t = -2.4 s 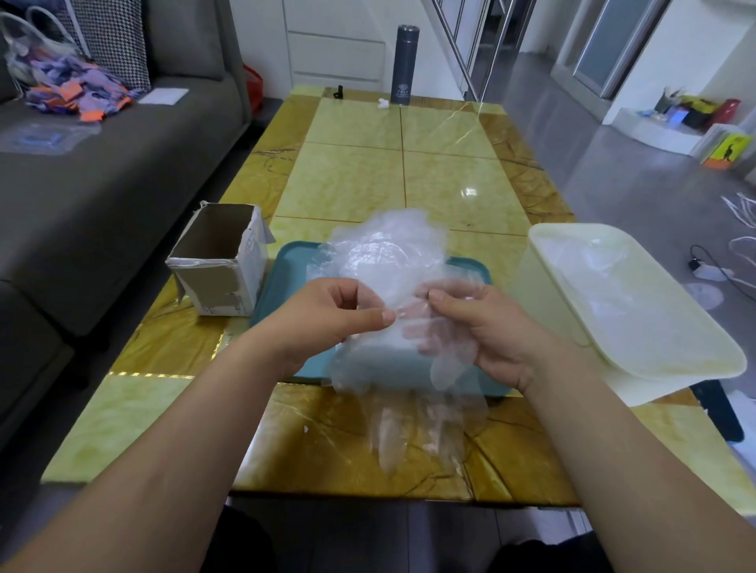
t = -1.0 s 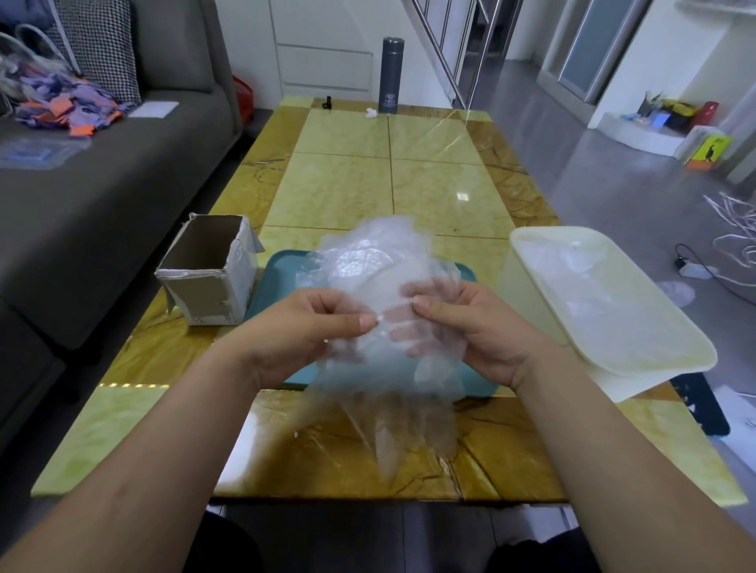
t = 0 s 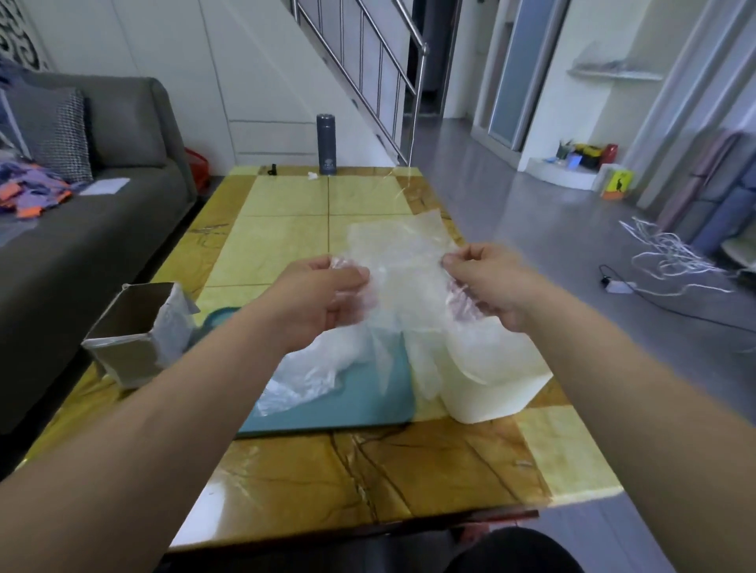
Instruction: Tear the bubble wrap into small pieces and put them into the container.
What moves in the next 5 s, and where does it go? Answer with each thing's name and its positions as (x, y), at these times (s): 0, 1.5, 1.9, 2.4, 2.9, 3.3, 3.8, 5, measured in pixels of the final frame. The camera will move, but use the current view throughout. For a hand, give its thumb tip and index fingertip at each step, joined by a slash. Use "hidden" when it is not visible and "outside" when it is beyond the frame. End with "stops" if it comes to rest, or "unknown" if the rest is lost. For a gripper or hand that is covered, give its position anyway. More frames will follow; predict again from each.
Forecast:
clear plastic glove: hidden hidden hidden hidden (297, 367) (279, 362) (305, 355) (307, 410)
left hand: (369, 276)/(359, 272) (472, 333)/(459, 341) (447, 311)/(462, 323) (294, 389)/(304, 369) (282, 378)/(284, 383) (262, 341)/(270, 338) (271, 340)/(273, 333) unknown
right hand: (443, 259)/(447, 268) (459, 349)/(450, 321) (460, 306)/(460, 305) (329, 349)/(322, 338) (342, 379)/(320, 347) (303, 353)/(315, 293) (295, 350)/(329, 356) (326, 339)/(323, 334)

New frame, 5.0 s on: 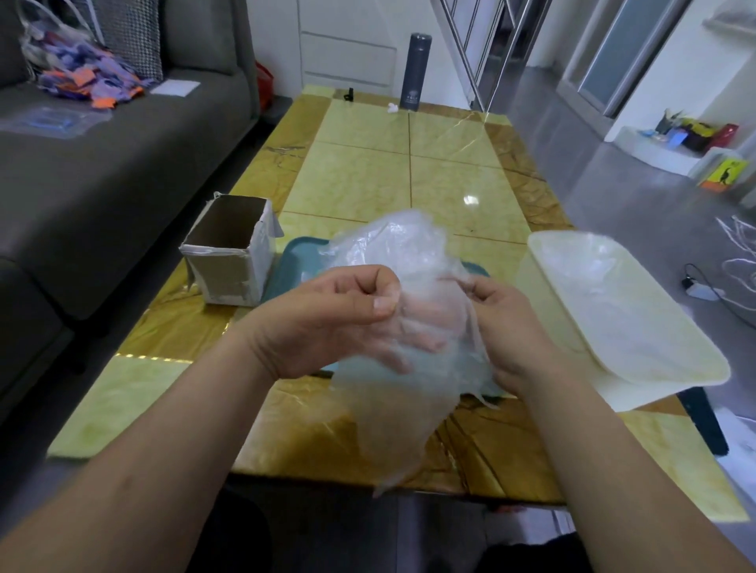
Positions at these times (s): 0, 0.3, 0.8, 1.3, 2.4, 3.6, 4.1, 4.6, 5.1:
clear plastic glove: (408, 366) (394, 387) (407, 369) (421, 351) (643, 277) hidden hidden hidden hidden
right hand: (439, 293)/(434, 287) (427, 302)/(405, 309) (428, 307)/(408, 312) (449, 290)/(429, 293) (678, 253)/(686, 263) (568, 337)/(561, 313) (483, 269)/(469, 247) (414, 352)/(401, 308) (409, 305)/(423, 310)

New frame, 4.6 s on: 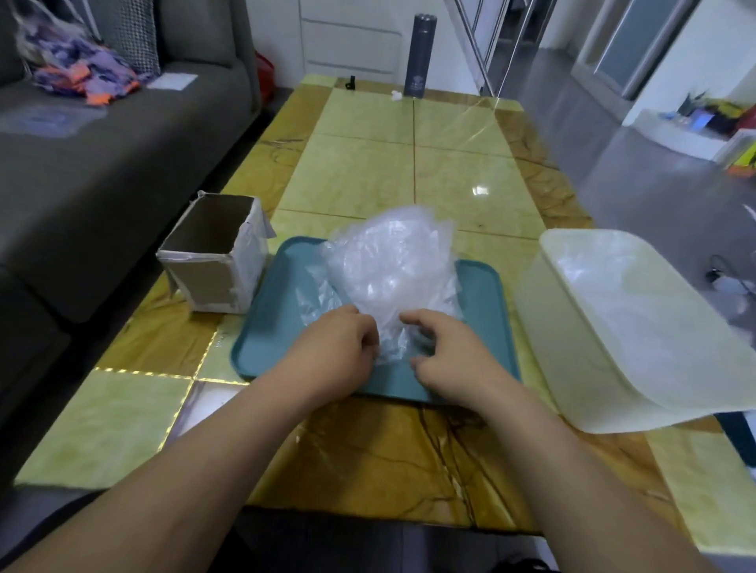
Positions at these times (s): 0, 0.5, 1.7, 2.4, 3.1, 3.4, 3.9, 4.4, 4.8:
clear plastic glove: (390, 337) (371, 356) (447, 366) (417, 336) (429, 303) (414, 297) (420, 310) (409, 297) (445, 306)
left hand: (369, 343)/(374, 349) (370, 302)/(370, 317) (381, 340)/(370, 335) (352, 299)/(347, 308) (383, 269)/(373, 301) (339, 230)/(364, 232) (383, 290)/(370, 284) (315, 252)/(315, 252) (419, 303)/(414, 302)
right hand: (414, 363)/(401, 315) (404, 318)/(420, 323) (467, 312)/(477, 334) (485, 273)/(465, 281) (470, 259)/(457, 253) (470, 270)/(455, 266) (454, 272)/(438, 271) (461, 294)/(458, 298) (475, 284)/(466, 291)

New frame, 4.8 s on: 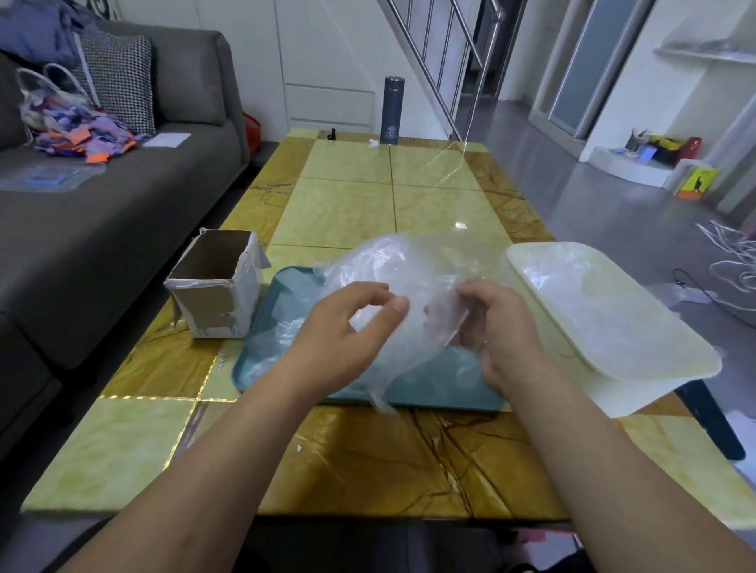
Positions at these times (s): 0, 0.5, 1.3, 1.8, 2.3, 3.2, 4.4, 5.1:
clear plastic glove: (428, 310) (404, 361) (392, 349) (387, 347) (384, 355) (583, 279) hidden hidden
clear plastic glove: (272, 348) (272, 348) (272, 348) (272, 348) (272, 348) (272, 348) (272, 348) (336, 365)
left hand: (404, 304)/(400, 307) (402, 314)/(392, 315) (369, 285)/(362, 296) (368, 291)/(353, 288) (355, 295)/(359, 310) (556, 261)/(564, 278) (565, 301)/(570, 306) (354, 376)/(341, 359)
right hand: (452, 287)/(445, 294) (439, 288)/(420, 304) (411, 295)/(390, 309) (409, 307)/(390, 316) (413, 318)/(400, 331) (613, 239)/(614, 254) (554, 315)/(555, 306) (373, 348)/(367, 334)

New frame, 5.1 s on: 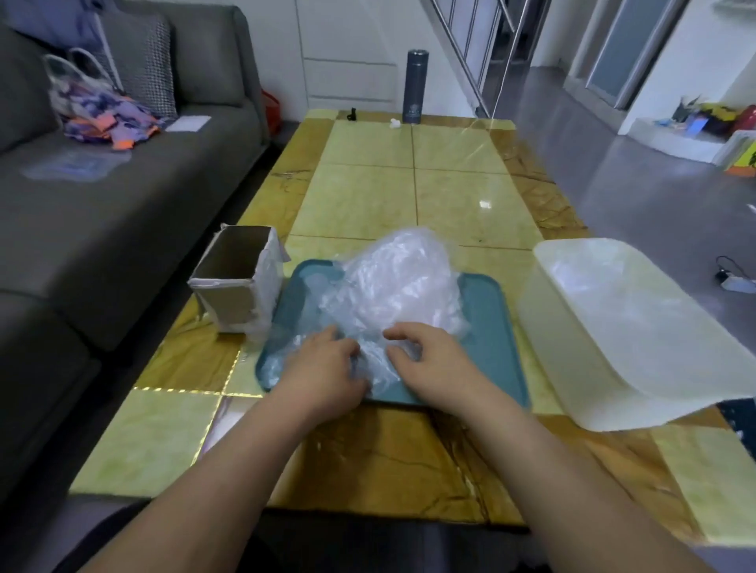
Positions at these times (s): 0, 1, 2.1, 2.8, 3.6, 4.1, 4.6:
clear plastic glove: (354, 360) (388, 380) (470, 377) (451, 363) (419, 369) (371, 379) (375, 392)
left hand: (371, 375)/(358, 357) (387, 335)/(383, 339) (405, 348)/(414, 329) (364, 313)/(361, 294) (348, 294)/(355, 298) (373, 319)/(369, 310) (360, 327)/(374, 321)
right hand: (391, 348)/(384, 334) (403, 354)/(399, 325) (463, 332)/(472, 362) (458, 308)/(462, 329) (444, 296)/(439, 302) (416, 309)/(417, 306) (417, 300)/(396, 321)

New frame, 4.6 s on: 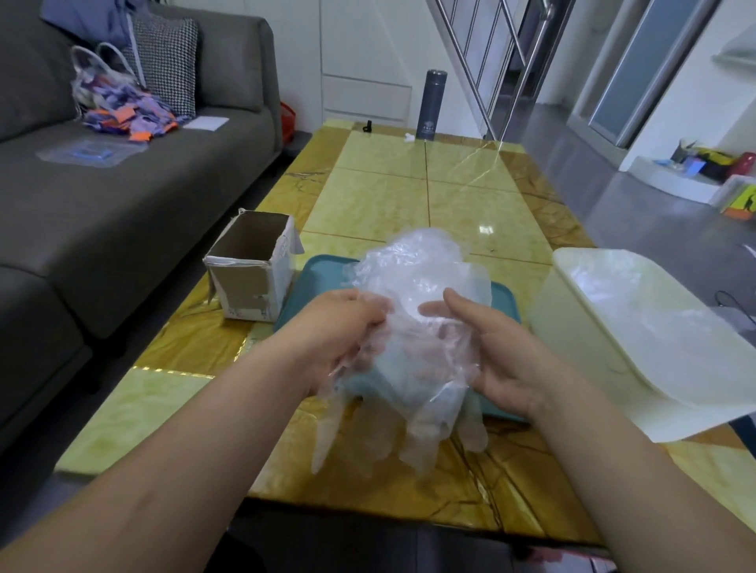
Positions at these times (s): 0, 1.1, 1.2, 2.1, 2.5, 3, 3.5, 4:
clear plastic glove: (411, 364) (400, 399) (394, 403) (397, 380) (409, 354) (409, 327) (469, 305) (647, 278)
left hand: (379, 315)/(395, 310) (383, 316)/(370, 330) (371, 318)/(363, 326) (386, 306)/(388, 327) (378, 304)/(377, 317) (375, 289)/(374, 300) (431, 288)/(433, 294) (596, 275)/(604, 277)
right hand: (442, 291)/(417, 313) (429, 321)/(406, 322) (432, 329)/(408, 323) (436, 307)/(424, 319) (432, 329)/(438, 342) (457, 319)/(446, 323) (528, 287)/(512, 303) (704, 246)/(720, 261)

